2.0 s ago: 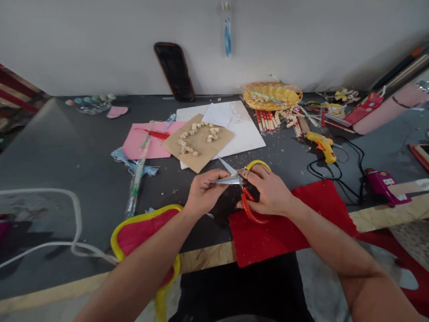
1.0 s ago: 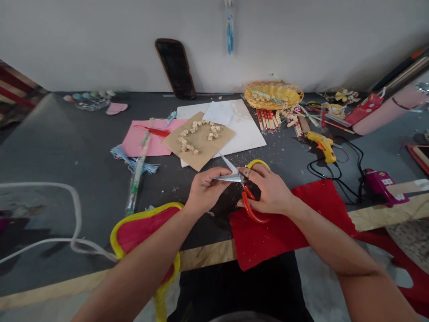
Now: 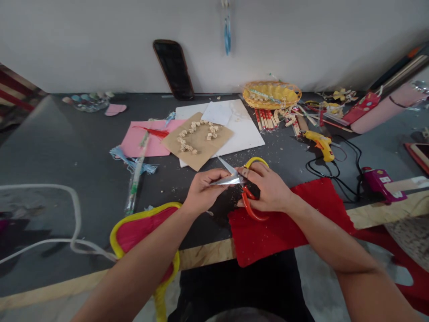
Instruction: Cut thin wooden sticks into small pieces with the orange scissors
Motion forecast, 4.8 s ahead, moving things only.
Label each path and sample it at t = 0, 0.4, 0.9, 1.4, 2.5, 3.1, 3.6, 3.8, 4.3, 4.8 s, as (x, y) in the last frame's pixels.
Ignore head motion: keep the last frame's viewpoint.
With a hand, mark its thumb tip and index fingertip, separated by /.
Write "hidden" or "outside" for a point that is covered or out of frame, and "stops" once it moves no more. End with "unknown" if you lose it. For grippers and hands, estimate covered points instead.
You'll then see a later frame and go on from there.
scissors with orange and yellow handles: (243, 181) (241, 179) (244, 179) (249, 171) (245, 179) (242, 178) (241, 179) (243, 179) (254, 161) (267, 148)
short thin wooden stick: (232, 175) (231, 174) (232, 175) (214, 158) (223, 161) (226, 164) (229, 167) (230, 165) (219, 159) (230, 164)
left hand: (233, 183)/(232, 187) (233, 179)/(232, 185) (234, 182)/(232, 185) (218, 162)/(215, 161) (223, 167)/(225, 169) (225, 169)/(229, 170) (230, 171)/(233, 176) (229, 169)/(232, 176) (222, 162)/(222, 166) (231, 169)/(230, 166)
right hand: (238, 204)/(235, 170) (239, 201)/(236, 169) (240, 204)/(235, 167) (245, 189)/(244, 161) (245, 197)/(240, 174) (243, 201)/(239, 169) (241, 201)/(239, 173) (243, 199)/(244, 182) (255, 177)/(255, 151) (270, 158)/(272, 142)

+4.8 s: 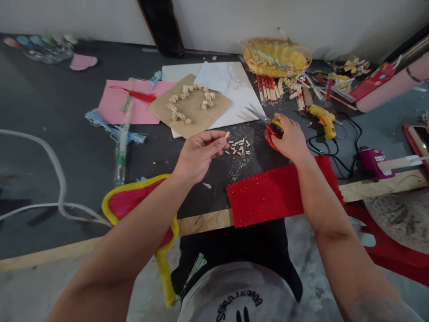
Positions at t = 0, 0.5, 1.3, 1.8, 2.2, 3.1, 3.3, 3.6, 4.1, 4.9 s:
short thin wooden stick: (227, 135) (226, 137) (226, 138) (236, 149) (240, 155) (240, 157) (240, 159) (240, 159) (241, 157) (234, 149)
left hand: (229, 141)/(227, 138) (230, 140)/(227, 143) (232, 142)/(228, 144) (239, 152)/(238, 153) (244, 158)/(241, 161) (243, 161)/(241, 167) (242, 163)/(241, 165) (243, 161)/(242, 165) (243, 160)/(241, 165) (237, 150)/(236, 157)
right hand: (269, 135)/(272, 117) (268, 137)/(267, 121) (248, 145)/(248, 146) (243, 152)/(243, 154) (244, 157)/(244, 152) (243, 162)/(242, 161) (244, 161)/(242, 160) (244, 161)/(242, 159) (244, 160)/(242, 159) (252, 145)/(247, 142)

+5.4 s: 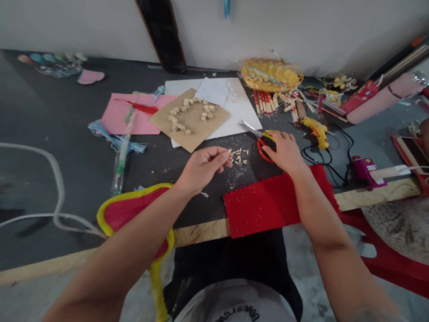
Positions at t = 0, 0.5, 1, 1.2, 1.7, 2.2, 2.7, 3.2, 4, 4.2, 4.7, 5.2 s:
scissors with orange and yellow handles: (261, 136) (268, 138) (238, 157) stops
short thin wooden stick: (229, 151) (221, 142) (223, 147) (224, 148) (226, 146) (225, 147) (226, 148) (226, 149) (228, 149) (228, 150) (228, 147) (228, 151)
left hand: (231, 153)/(232, 158) (224, 145)/(225, 150) (224, 148)/(227, 150) (225, 149)/(227, 151) (226, 149)/(225, 160) (226, 151)/(226, 154) (225, 152)/(227, 153) (226, 153)/(229, 156) (229, 154)/(230, 157) (231, 155)/(230, 158) (228, 153)/(227, 155) (231, 156)/(229, 158)
right hand: (265, 146)/(267, 136) (256, 151)/(267, 119) (237, 179)/(235, 147) (237, 179)/(234, 147) (236, 178)/(233, 148) (235, 181)/(234, 150) stops

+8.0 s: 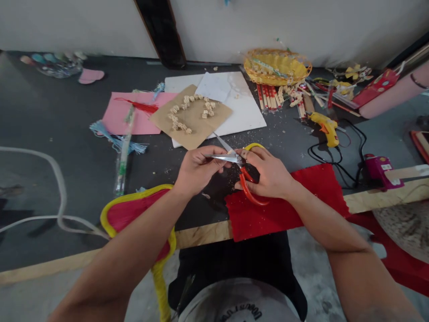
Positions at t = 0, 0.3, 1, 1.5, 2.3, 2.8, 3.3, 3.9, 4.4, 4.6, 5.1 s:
scissors with orange and yellow handles: (241, 161) (240, 162) (240, 162) (240, 162) (240, 162) (240, 162) (246, 163) (246, 165) (255, 146) (267, 135) (270, 133)
short thin wooden stick: (229, 153) (229, 152) (230, 154) (229, 152) (229, 154) (229, 151) (229, 150) (229, 150) (218, 141) (223, 145) (228, 148)
left hand: (231, 158)/(230, 159) (231, 157)/(230, 157) (230, 160)/(230, 162) (231, 157)/(231, 158) (231, 160)/(228, 166) (232, 158)/(230, 160) (229, 155)/(228, 160) (230, 156)/(230, 163) (222, 147)/(224, 150) (226, 149)/(228, 147) (229, 152)/(229, 150)
right hand: (235, 186)/(236, 151) (235, 186)/(235, 155) (235, 187)/(236, 153) (233, 186)/(236, 157) (234, 190)/(234, 155) (235, 185)/(236, 156) (239, 186)/(240, 160) (242, 186)/(240, 171) (249, 166)/(254, 134) (261, 151)/(272, 124) (269, 146)/(271, 126)

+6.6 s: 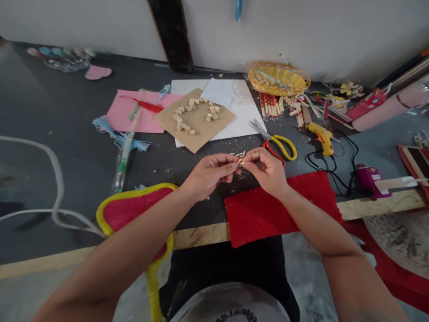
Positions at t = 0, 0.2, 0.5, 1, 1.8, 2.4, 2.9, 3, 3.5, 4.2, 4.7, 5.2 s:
scissors with orange and yellow handles: (267, 138) (267, 138) (267, 138) (267, 138) (267, 138) (267, 139) (276, 125) (279, 123) (243, 157) (241, 158) (241, 160) (242, 162)
short thin wooden stick: (239, 162) (240, 164) (241, 166) (243, 168) (242, 164) (230, 150) (227, 147) (227, 145) (225, 146) (227, 148) (227, 146) (228, 151)
left hand: (242, 166)/(241, 165) (243, 168)/(241, 168) (243, 170)/(241, 170) (244, 171)/(243, 172) (243, 168)/(242, 171) (234, 153)/(232, 154) (231, 151)/(228, 152) (230, 150)/(228, 152) (229, 150)/(227, 149) (231, 152)/(228, 154) (230, 152)/(229, 156) (230, 157)/(229, 157)
right hand: (244, 163)/(244, 164) (244, 164)/(244, 164) (243, 167)/(241, 163) (244, 169)/(241, 166) (247, 165)/(244, 163) (268, 152)/(273, 140) (274, 141)/(283, 125) (269, 144)/(284, 119) (241, 181)/(240, 146) (240, 181)/(237, 149) (238, 181)/(237, 150) (240, 185)/(237, 152)

